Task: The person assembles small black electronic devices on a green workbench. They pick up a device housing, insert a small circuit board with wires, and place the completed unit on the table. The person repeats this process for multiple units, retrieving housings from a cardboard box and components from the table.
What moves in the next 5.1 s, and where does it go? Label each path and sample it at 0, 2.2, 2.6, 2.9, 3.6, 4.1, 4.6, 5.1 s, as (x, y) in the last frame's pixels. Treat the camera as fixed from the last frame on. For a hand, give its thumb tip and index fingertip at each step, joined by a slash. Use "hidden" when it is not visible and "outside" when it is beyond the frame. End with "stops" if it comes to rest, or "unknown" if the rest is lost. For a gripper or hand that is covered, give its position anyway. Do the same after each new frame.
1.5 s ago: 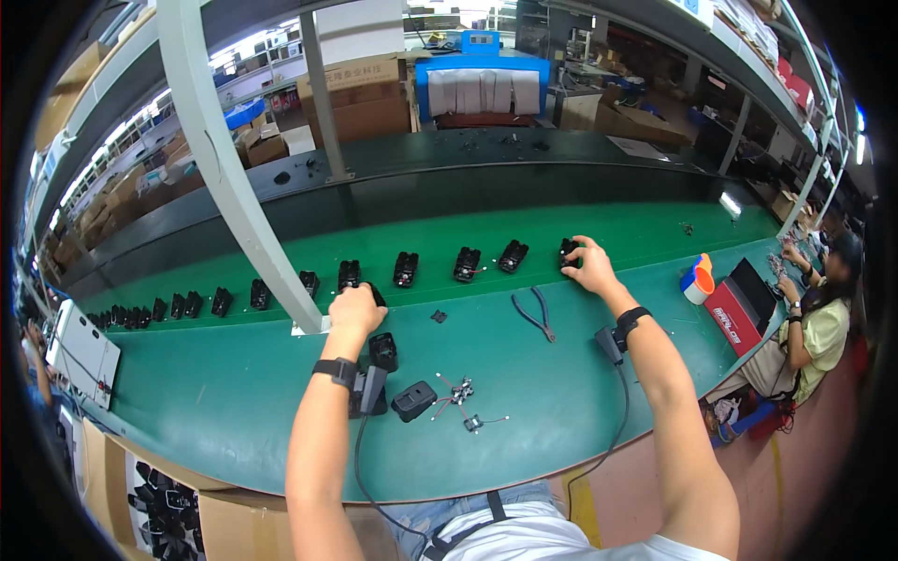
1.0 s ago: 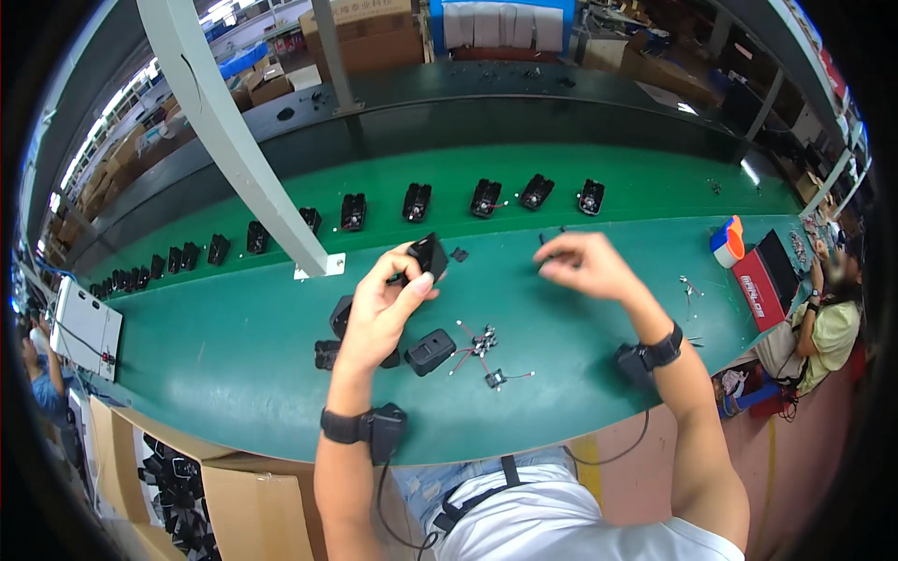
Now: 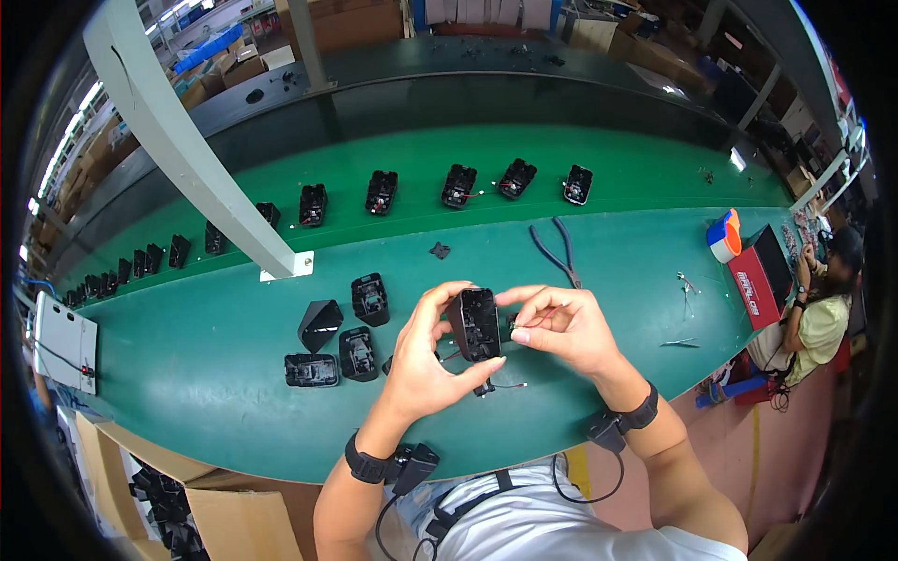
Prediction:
black plastic housing: (476, 324) (613, 182) (607, 185) (587, 188) stops
black plastic housing: (405, 368) (405, 368) (412, 345) (426, 314) (444, 324) (462, 331) (479, 350) (469, 377)
small wired circuit board: hidden (475, 347) (475, 347) (475, 346) (491, 338) (498, 328) (516, 328) (490, 392)
left hand: (500, 364)/(463, 284) (440, 382)/(422, 319) (409, 362)/(411, 324) (442, 329)/(427, 279) (449, 322)/(450, 282) (477, 370)/(465, 276) (468, 342)/(496, 324) (467, 329)/(490, 361)
right hand: (517, 335)/(516, 321) (603, 204)/(606, 191) (607, 207)/(606, 187) (493, 357)/(463, 338) (501, 340)/(496, 320) (516, 327)/(509, 319) (528, 336)/(522, 329) (507, 393)/(500, 392)

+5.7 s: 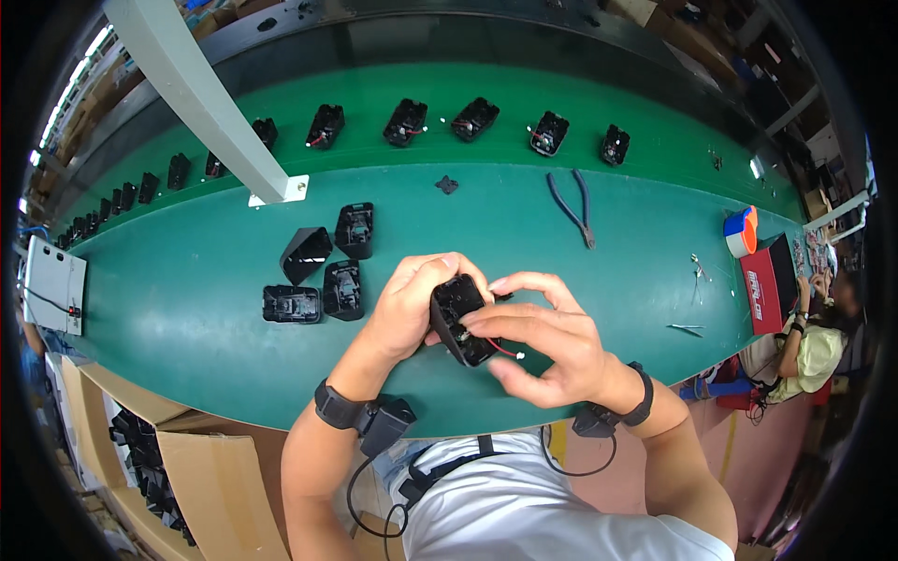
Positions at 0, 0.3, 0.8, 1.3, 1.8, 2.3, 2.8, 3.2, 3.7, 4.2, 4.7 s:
black plastic housing: (463, 320) (466, 327) (445, 324) (503, 264) (636, 149) (613, 134) stops
black plastic housing: (355, 229) (355, 229) (355, 229) (357, 232) (360, 234) (368, 230) (402, 253) (397, 287) (408, 289) (427, 280) (454, 262)
small wired circuit board: hidden hidden hidden (489, 297) (489, 297) (489, 297) (508, 261) (456, 294) (424, 314) (433, 295) hidden
left hand: (456, 254)/(484, 300) (459, 255)/(483, 296) (453, 231)/(481, 253) (404, 233)/(371, 210) (366, 271)/(355, 228) (378, 249)/(361, 214) (423, 279)/(413, 224) (396, 310)/(430, 232) (392, 292)/(442, 221) (400, 264)/(434, 195) (431, 251)/(437, 204)
right hand: (494, 365)/(484, 347) (491, 364)/(478, 337) (484, 367)/(477, 341) (547, 288)/(527, 276) (621, 169)/(621, 153) (552, 286)/(538, 264) (507, 272)/(507, 259) (470, 300)/(468, 284) (445, 317)/(441, 302) (450, 314)/(440, 286) (483, 307)/(465, 280)

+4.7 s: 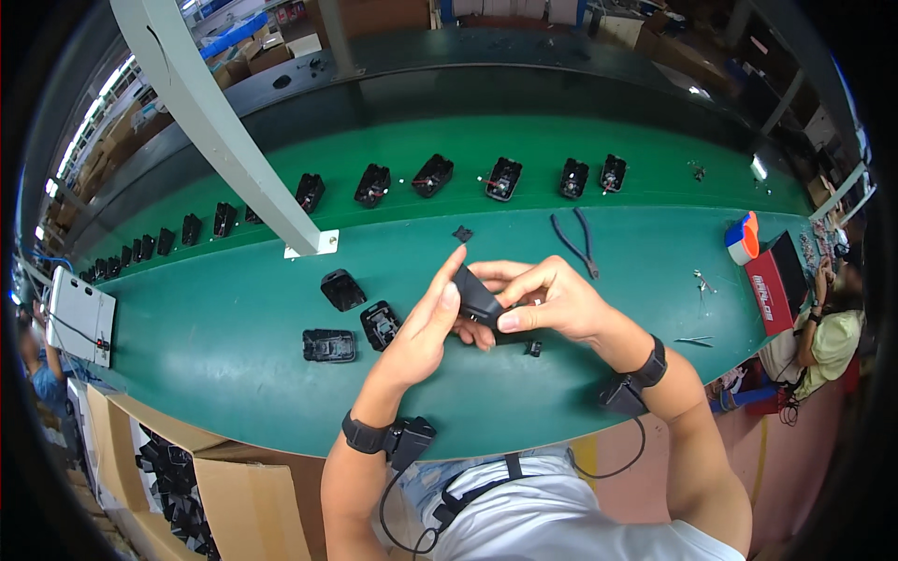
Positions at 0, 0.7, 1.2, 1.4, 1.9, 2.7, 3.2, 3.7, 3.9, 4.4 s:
black plastic housing: (477, 297) (651, 178) (626, 180) stops
black plastic housing: (380, 324) (413, 317) (437, 312) (437, 306) (472, 303) (465, 306) (466, 300) (469, 297) (474, 306) (487, 325)
small wired circuit board: (494, 323) (494, 323) (494, 323) (494, 323) (497, 317) (511, 262) (518, 266) (520, 278) (513, 305) (502, 338)
left hand: (457, 291)/(458, 251) (425, 363)/(412, 292) (455, 318)/(433, 273) (452, 321)/(425, 273) (475, 327)/(481, 275) (471, 327)/(475, 287) (474, 322)/(470, 265) (459, 327)/(477, 273) (456, 325)/(479, 276) (468, 324)/(500, 290)
right hand: (503, 335)/(487, 313) (637, 199)/(640, 188) (648, 207)/(633, 172) (564, 282)/(550, 260) (505, 320)/(502, 310) (514, 301)/(502, 294) (526, 273)/(519, 244) (527, 278)/(526, 270) (522, 302)/(516, 293) (511, 339)/(507, 329)

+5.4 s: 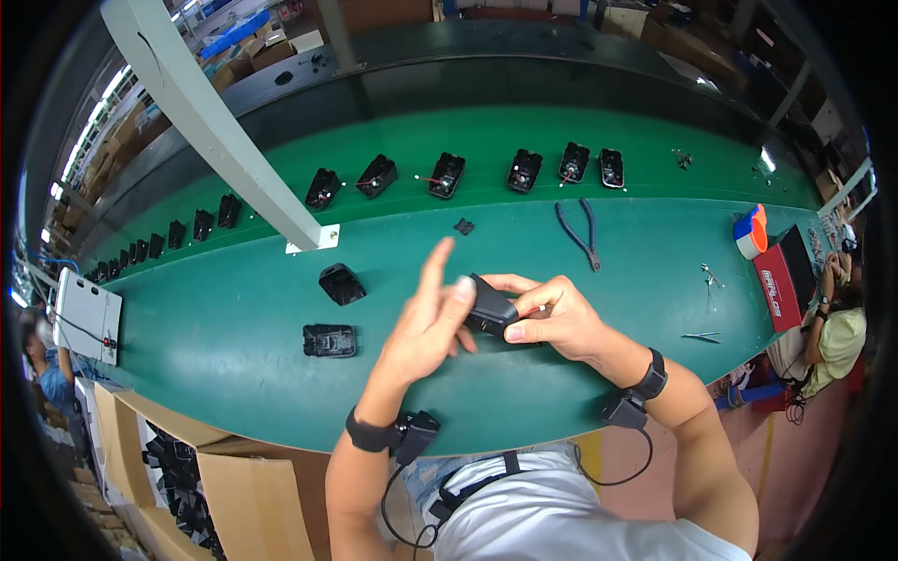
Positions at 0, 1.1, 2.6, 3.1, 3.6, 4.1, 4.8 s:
black plastic housing: (490, 307) (618, 159) stops
black plastic housing: (330, 339) (330, 339) (459, 301) (486, 326) (487, 335) (487, 327) (496, 333)
small wired circuit board: hidden hidden (521, 289) (506, 324) (496, 344) (504, 330) (513, 342)
left hand: (460, 285)/(448, 247) (343, 363)/(311, 311) (483, 331)/(450, 261) (514, 375)/(480, 289) (520, 383)/(485, 296) (520, 368)/(483, 285) (530, 373)/(494, 292)
right hand: (509, 341)/(499, 323) (648, 180)/(644, 153) (522, 288)/(520, 278) (517, 329)/(514, 320) (512, 348)/(506, 340) (523, 332)/(515, 321) (516, 348)/(535, 343)

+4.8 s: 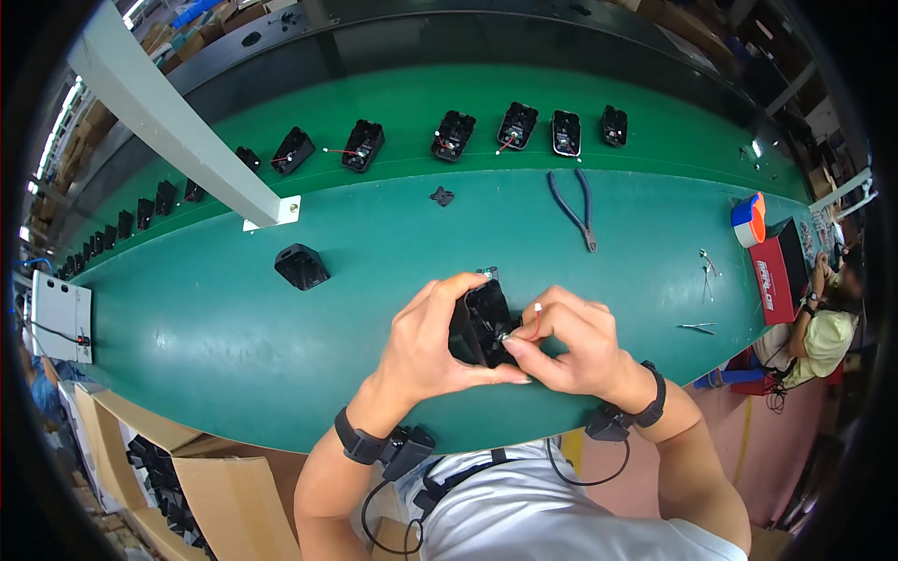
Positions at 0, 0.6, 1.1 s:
black plastic housing: (483, 324) (484, 335) (494, 339)
small wired circuit board: (502, 338) (496, 357) (506, 357)
left hand: (520, 370)/(481, 279) (526, 391)/(494, 292) (530, 393)/(506, 296)
right hand: (506, 344)/(528, 340) (509, 354)/(508, 340) (519, 364)/(514, 348)

